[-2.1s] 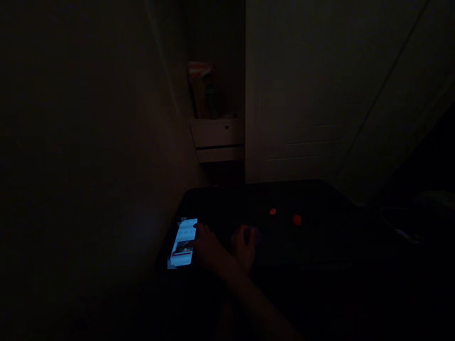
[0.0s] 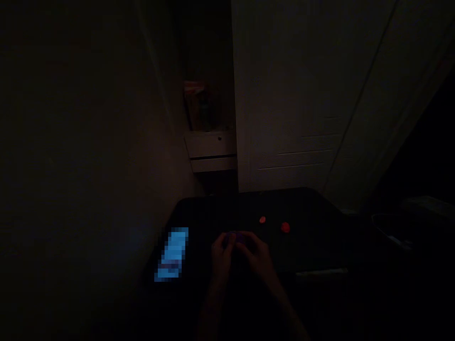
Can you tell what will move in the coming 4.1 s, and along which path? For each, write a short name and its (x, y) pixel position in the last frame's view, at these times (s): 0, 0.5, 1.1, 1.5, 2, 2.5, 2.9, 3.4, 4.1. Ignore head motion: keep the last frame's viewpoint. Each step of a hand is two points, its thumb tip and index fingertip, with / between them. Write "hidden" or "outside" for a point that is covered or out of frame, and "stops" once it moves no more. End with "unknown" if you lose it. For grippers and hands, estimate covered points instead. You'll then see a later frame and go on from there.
left hand: (234, 233)/(235, 236) (240, 236)/(241, 238) (237, 235)/(238, 240) (238, 235)/(240, 241) (240, 235)/(246, 245) stops
right hand: (238, 242)/(237, 234) (242, 237)/(241, 233) (246, 234)/(245, 229) (245, 234)/(244, 230) (245, 235)/(242, 232) (245, 236)/(241, 228) (242, 237)/(240, 230) (244, 238)/(240, 232) (246, 235)/(241, 233)

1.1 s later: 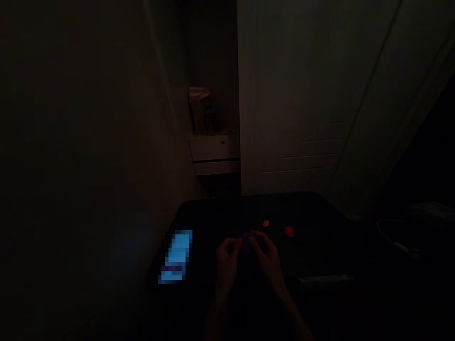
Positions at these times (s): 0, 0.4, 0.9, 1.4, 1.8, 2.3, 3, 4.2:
left hand: (241, 238)/(241, 243) (242, 238)/(244, 244) (244, 238)/(250, 249) (245, 237)/(251, 250) (242, 238)/(249, 248) (244, 237)/(249, 247) (246, 240)/(251, 247) (238, 236)/(243, 244)

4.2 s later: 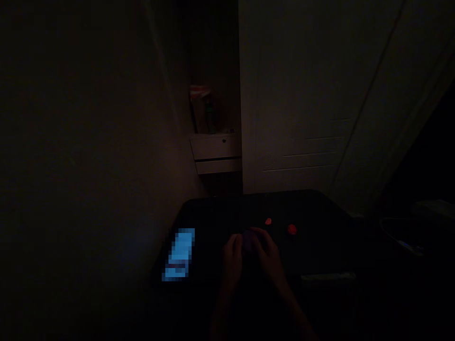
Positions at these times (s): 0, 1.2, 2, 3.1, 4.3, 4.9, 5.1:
left hand: (240, 234)/(246, 242) (245, 238)/(247, 239) (243, 239)/(246, 241) (239, 235)/(241, 239) (249, 240)/(248, 241) stops
right hand: (254, 236)/(251, 230) (249, 239)/(247, 237) (250, 239)/(247, 239) (247, 240)/(245, 235) stops

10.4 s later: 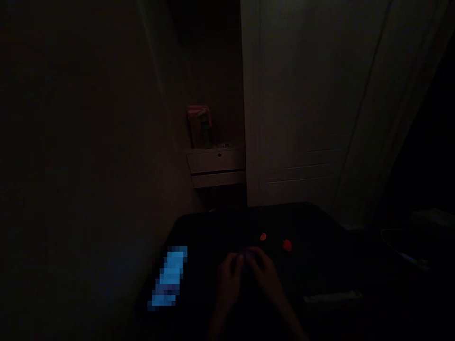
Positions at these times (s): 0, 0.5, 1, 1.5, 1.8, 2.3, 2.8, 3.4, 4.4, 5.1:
purple folded paper: (245, 255) (242, 253) (242, 254) (242, 253) (241, 254) (242, 255) (241, 255) (242, 257) (243, 258) (244, 266)

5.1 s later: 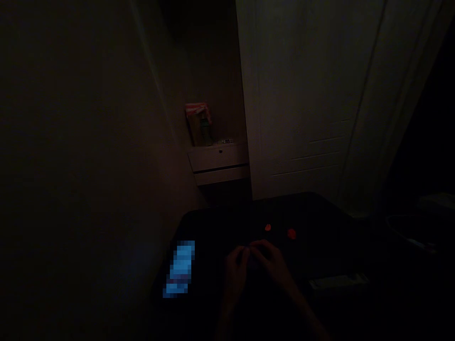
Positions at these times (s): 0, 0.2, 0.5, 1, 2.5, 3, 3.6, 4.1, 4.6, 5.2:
left hand: (249, 247)/(252, 253) (250, 248)/(253, 252) (251, 248)/(254, 252) (251, 248)/(254, 251) (247, 247)/(252, 253) (240, 244)/(242, 249) (245, 246)/(247, 252) (246, 247)/(249, 251) stops

